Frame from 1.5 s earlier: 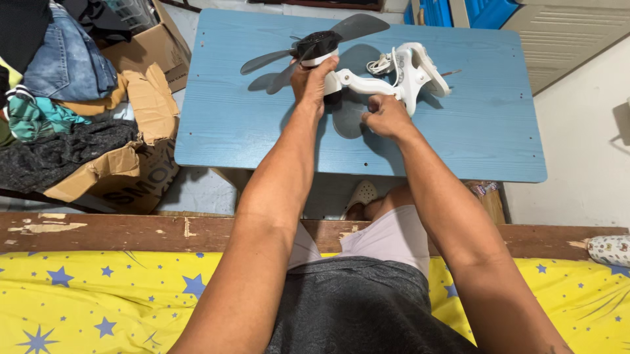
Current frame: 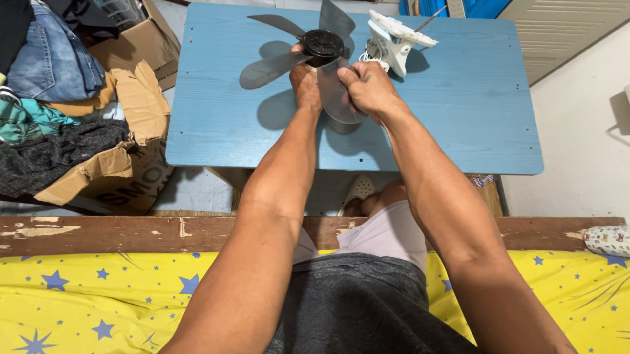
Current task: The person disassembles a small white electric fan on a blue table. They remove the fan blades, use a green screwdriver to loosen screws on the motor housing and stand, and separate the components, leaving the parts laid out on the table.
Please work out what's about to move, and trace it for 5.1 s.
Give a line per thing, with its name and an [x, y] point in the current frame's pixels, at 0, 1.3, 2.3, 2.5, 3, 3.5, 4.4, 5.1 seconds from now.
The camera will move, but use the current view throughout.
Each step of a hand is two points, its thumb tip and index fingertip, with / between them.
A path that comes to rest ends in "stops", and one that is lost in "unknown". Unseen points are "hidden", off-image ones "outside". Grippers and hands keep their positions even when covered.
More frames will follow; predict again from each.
white fan stand with clip base: [394, 44] [383, 45] [389, 38] [390, 38] [389, 37] [389, 38] [373, 31] [372, 31]
translucent gray fan blade: [338, 93] [341, 110] hidden hidden hidden hidden hidden hidden
translucent gray fan blade: [268, 71] [253, 63] [337, 94] [342, 100] [343, 97] [344, 98] [348, 96] [352, 119]
translucent gray fan blade: [277, 23] [271, 27] [268, 54] [269, 69] [275, 66] [279, 67] [257, 56] [320, 92]
translucent gray fan blade: [336, 19] [329, 22] [289, 17] [283, 18] [286, 17] [289, 18] [275, 19] [269, 29]
left hand: [327, 57]/[308, 43] [334, 59]/[297, 43] [334, 57]/[303, 43] [342, 66]/[314, 44] stops
right hand: [341, 70]/[343, 87] [355, 98]/[360, 91] [341, 78]/[340, 82] [344, 86]/[340, 87] [343, 76]/[345, 91] [347, 79]/[347, 92] [362, 83]/[369, 76] [335, 79]/[335, 83]

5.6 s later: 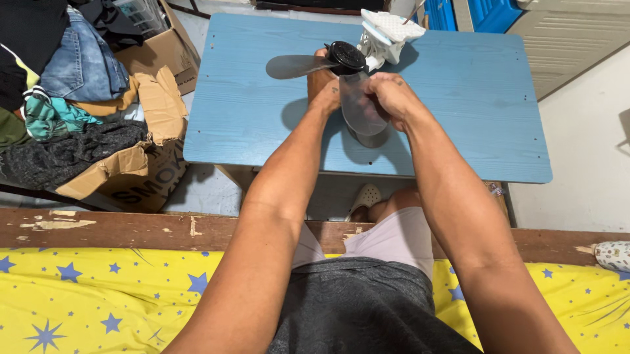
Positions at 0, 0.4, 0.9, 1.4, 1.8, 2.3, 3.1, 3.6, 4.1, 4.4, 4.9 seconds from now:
fan motor head with black hub: [345, 59] [347, 62] [344, 62] [350, 63] [354, 62] [329, 52] [345, 57] [349, 66] [351, 68] [353, 67] [346, 64]
white fan stand with clip base: [386, 37] [384, 39] [382, 39] [384, 36] [386, 34] [366, 30] [370, 30] [367, 27] stops
translucent gray fan blade: [361, 104] [360, 106] [359, 105] [364, 106] [360, 107] [382, 110] [372, 133] hidden hidden hidden hidden
translucent gray fan blade: [295, 66] [296, 66] [295, 72] [301, 68] [303, 66] [275, 57] [343, 99] [366, 112] [362, 111] [364, 111] [366, 117]
left hand: [359, 71]/[334, 51] [356, 73]/[334, 56] [356, 74]/[334, 57] [362, 75]/[340, 59] [359, 74]/[341, 60] [350, 69]/[320, 47] [360, 69]/[324, 44] [360, 77]/[340, 61] stops
right hand: [368, 86]/[364, 90] [359, 79]/[362, 100] [357, 82]/[366, 102] [362, 84]/[370, 102] [367, 86]/[369, 104] [390, 97]/[390, 102] [349, 81]/[349, 86] [364, 87]/[362, 97] [360, 88]/[365, 107] [363, 88]/[367, 105] [367, 96]/[369, 113]

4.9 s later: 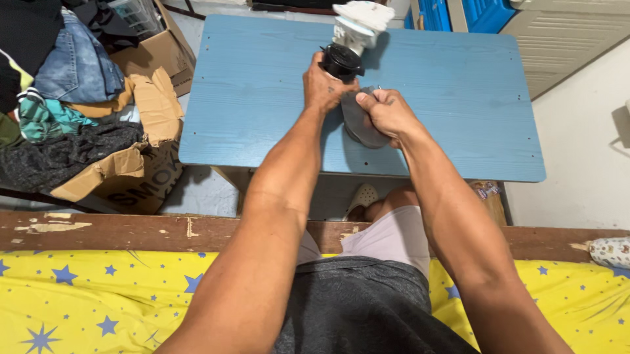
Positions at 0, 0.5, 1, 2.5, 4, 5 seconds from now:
fan motor head with black hub: [341, 64] [329, 64] [325, 66] [278, 64] [277, 66] [293, 75]
white fan stand with clip base: [358, 26] [346, 22] [341, 25] [350, 50] [339, 57] [325, 31]
green-handled screwdriver: hidden hidden [392, 100] [365, 84] [353, 92] [343, 80]
left hand: [359, 83]/[334, 60] [346, 83]/[319, 54] [341, 87]/[318, 58] [294, 77]/[291, 75] [284, 114]/[284, 88] [285, 60]/[289, 64]
right hand: [362, 96]/[364, 113] [383, 102]/[377, 100] [399, 109]/[406, 98] [369, 97]/[370, 89] [359, 109]/[360, 96] [350, 97]/[349, 85]

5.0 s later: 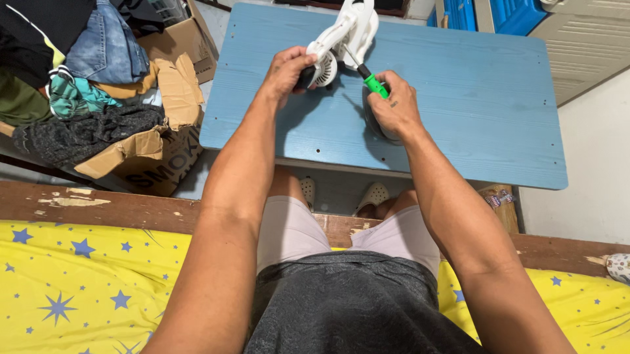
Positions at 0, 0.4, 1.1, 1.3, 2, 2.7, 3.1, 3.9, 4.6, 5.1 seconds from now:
fan motor head with black hub: [319, 71] [306, 78] [306, 83] [308, 84] [321, 89] [328, 91] [326, 92] [325, 90] [321, 92] [319, 91]
white fan stand with clip base: [355, 28] [337, 31] [347, 38] [347, 38] [353, 40] [351, 38] [352, 37] [350, 32] [339, 33] [343, 35]
green-handled screwdriver: [369, 79] [341, 86] [340, 83] [343, 84] [357, 87] [368, 92] [370, 91] [369, 84] [363, 84] [365, 78]
left hand: [312, 55]/[316, 60] [288, 56]/[300, 54] [291, 55]/[303, 58] [293, 58]/[306, 60] [314, 64]/[323, 62] [330, 67]/[331, 75] [331, 67]/[333, 75] [330, 65]/[331, 68] [324, 67]/[325, 70] [322, 69]/[324, 70]
right hand: [375, 96]/[375, 84] [347, 98]/[348, 81] [347, 95]/[347, 82] [344, 90]/[344, 80] [362, 97]/[364, 89] [377, 94]/[373, 102] [379, 99]/[387, 95] [377, 96]/[381, 86] [370, 96]/[371, 84] [372, 93]/[378, 71]

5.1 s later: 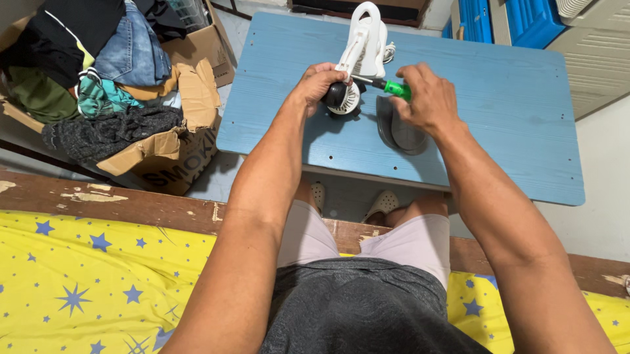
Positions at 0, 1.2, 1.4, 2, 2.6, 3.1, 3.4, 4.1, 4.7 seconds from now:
green-handled screwdriver: [387, 86] [389, 86] [390, 87] [388, 84] [389, 85] [379, 94] [377, 92] [380, 92] [374, 91]
left hand: [345, 74]/[346, 76] [343, 68]/[351, 71] [345, 69]/[351, 71] [344, 68]/[350, 70] [343, 72]/[350, 69] [337, 68]/[347, 68] [332, 72]/[341, 75] [340, 76]/[343, 74] [337, 78]/[337, 69]
right hand: [394, 100]/[400, 78] [398, 98]/[401, 86] [399, 98]/[407, 88] [399, 99]/[403, 74] [399, 96]/[399, 81] [388, 108]/[388, 96] [384, 107]/[389, 87] [390, 104]/[393, 90] [383, 104]/[383, 92]

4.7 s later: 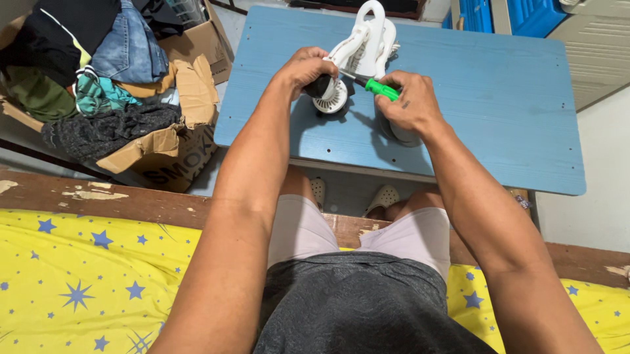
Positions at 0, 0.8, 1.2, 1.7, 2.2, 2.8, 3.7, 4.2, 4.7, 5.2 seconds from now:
fan motor head with black hub: [328, 92] [313, 84] [314, 83] [314, 84] [316, 84] [314, 85] [317, 93] stops
white fan stand with clip base: [370, 41] [368, 44] [367, 43] [367, 44] [369, 45] [368, 44] [372, 46] [376, 52] [371, 57] [371, 55]
green-handled screwdriver: [372, 86] [350, 82] [350, 83] [348, 84] [350, 87] [349, 87] [375, 95] [389, 83] [389, 75] [393, 76]
left hand: [334, 73]/[334, 64] [314, 66]/[314, 47] [315, 67]/[312, 42] [315, 66]/[307, 40] [319, 67]/[310, 45] [320, 67]/[309, 45] [329, 80]/[328, 60] [340, 69]/[346, 38] [349, 63]/[353, 45] [346, 65]/[355, 42]
right hand: [381, 98]/[381, 86] [359, 89]/[355, 87] [361, 90]/[356, 87] [359, 90]/[355, 89] [362, 98]/[357, 106] [361, 100]/[358, 108] [376, 108]/[381, 109] [393, 93]/[394, 90] [395, 85]/[397, 79] [398, 85]/[401, 80]

